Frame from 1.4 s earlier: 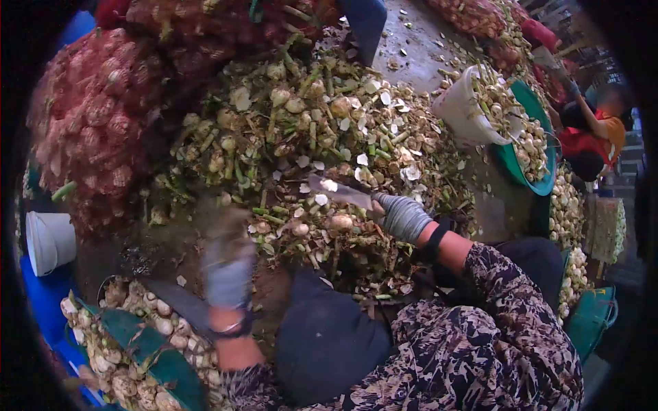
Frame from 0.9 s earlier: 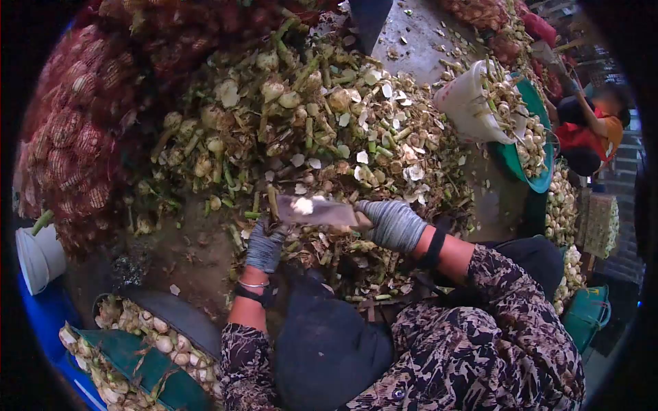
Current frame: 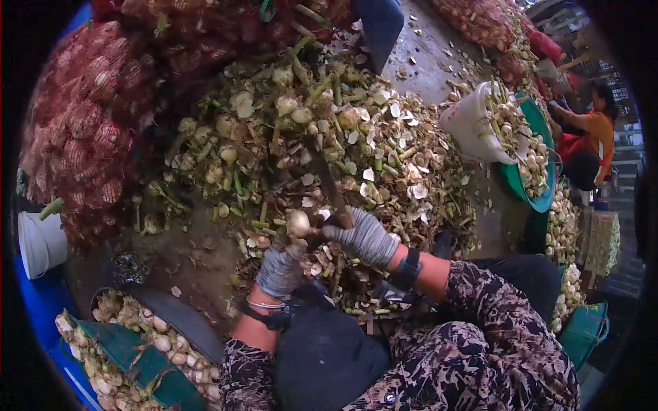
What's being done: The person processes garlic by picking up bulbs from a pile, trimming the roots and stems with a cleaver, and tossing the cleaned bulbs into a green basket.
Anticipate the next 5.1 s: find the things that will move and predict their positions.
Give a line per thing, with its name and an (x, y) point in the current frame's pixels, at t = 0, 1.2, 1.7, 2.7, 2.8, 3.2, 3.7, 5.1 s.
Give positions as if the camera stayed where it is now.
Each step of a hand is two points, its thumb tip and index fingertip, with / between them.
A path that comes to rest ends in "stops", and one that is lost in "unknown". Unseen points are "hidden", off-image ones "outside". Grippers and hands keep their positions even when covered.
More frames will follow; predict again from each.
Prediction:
cleaver with wooden handle: (329, 185) (374, 199) (369, 207) (318, 197) (334, 173) (309, 207) (305, 259) (347, 207)
small garlic bulb: (298, 223) (168, 296) hidden hidden hidden hidden hidden hidden
garlic bulb: (346, 241) (346, 241) (346, 233) (321, 232) (314, 240) (297, 227) (305, 233) (315, 215)
left hand: (305, 242)/(299, 216) (148, 301)/(152, 261) (346, 246)/(358, 235) (332, 250)/(320, 223) (324, 242)/(307, 210) (299, 242)/(303, 223) (311, 256)/(312, 232) (335, 229)/(334, 211)
right hand: (322, 228)/(328, 219) (402, 218)/(404, 209) (397, 230)/(400, 217) (342, 232)/(349, 216) (340, 225)/(340, 214) (339, 241)/(340, 225) (364, 258)/(353, 239) (384, 227)/(386, 216)

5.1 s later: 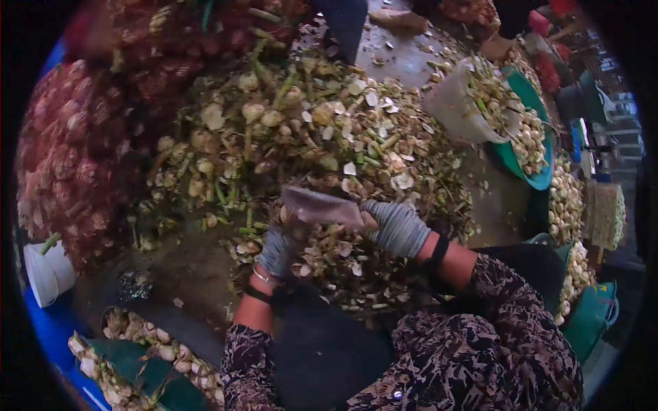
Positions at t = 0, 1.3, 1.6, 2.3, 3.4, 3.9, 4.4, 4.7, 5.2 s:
cleaver with wooden handle: (324, 208) (308, 191) (278, 217) (320, 212) (347, 224) (357, 227) (298, 204) (299, 204) (292, 252)
garlic bulb: (293, 218) (282, 249) (287, 244) (144, 395) hidden hidden hidden hidden hidden
garlic bulb: hidden hidden hidden hidden hidden hidden (320, 227) (300, 229) (311, 228)
left hand: (315, 230)/(312, 212) (307, 265)/(291, 234) (285, 259)/(280, 239) (118, 368)/(100, 368) (210, 272)/(212, 260) (248, 252)/(252, 232) (309, 246)/(317, 236) (299, 239)/(304, 217) (297, 244)/(311, 231)
right hand: (364, 224)/(366, 213) (322, 223)/(324, 215) (299, 255)/(302, 228) (351, 240)/(357, 225) (380, 233)/(378, 227) (384, 239)/(384, 227) (329, 243)/(328, 207) (347, 232)/(345, 206) (352, 255)/(341, 235)

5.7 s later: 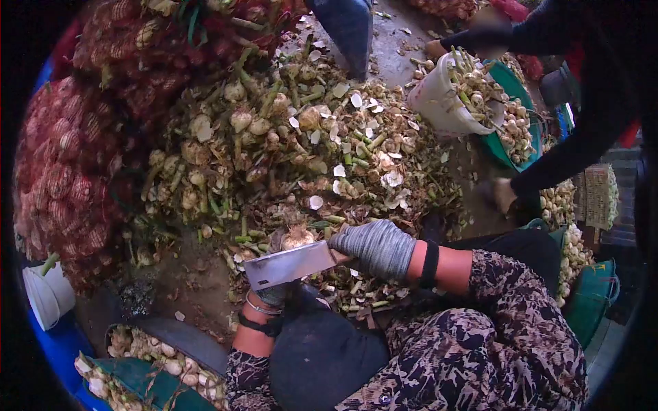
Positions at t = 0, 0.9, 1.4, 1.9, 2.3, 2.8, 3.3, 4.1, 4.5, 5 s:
cleaver with wooden handle: (291, 264) (296, 262) (346, 193) (297, 212) (325, 215) (356, 161) (364, 159) (292, 244) (267, 207) (278, 201)
garlic bulb: (297, 238) (298, 237) (279, 247) (305, 242) (263, 258) hidden hidden hidden hidden hidden
large garlic bulb: (259, 126) (259, 126) (259, 126) (259, 126) (259, 126) (259, 126) (316, 120) (305, 192) (298, 241) (268, 237)
left hand: (290, 253)/(300, 239) (310, 259)/(307, 240) (306, 253)/(288, 236) (307, 249)/(288, 224) (268, 274)/(263, 250) (244, 171)/(238, 141) (317, 132)/(315, 122) (303, 241)/(303, 226) (303, 257)/(291, 232) (265, 260)/(268, 226)
right hand: (352, 256)/(336, 244) (344, 252)/(339, 241) (356, 219)/(358, 212) (308, 254)/(305, 221) (359, 233)/(357, 222) (376, 193)/(376, 182) (371, 170)/(372, 160) (346, 244)/(343, 230) (302, 239)/(308, 213) (289, 239)/(295, 239)

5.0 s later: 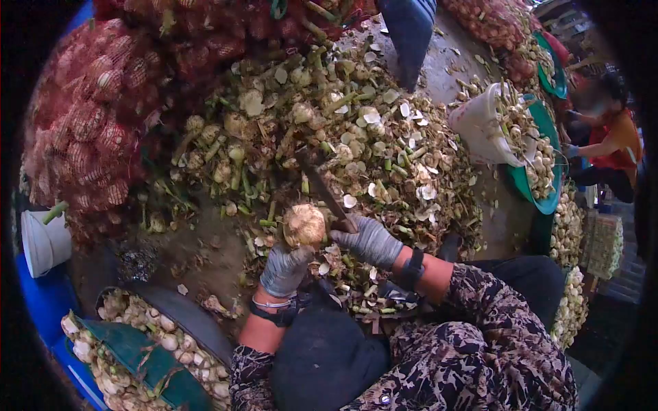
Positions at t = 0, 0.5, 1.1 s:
cleaver with wooden handle: (323, 191) (304, 263) (377, 178)
large garlic bulb: (304, 225) (313, 228) (309, 246)
left hand: (305, 247)/(308, 213) (297, 252)/(307, 235) (327, 270)/(316, 236)
right hand: (329, 230)/(331, 232) (367, 252)/(359, 244) (411, 202)/(411, 194)

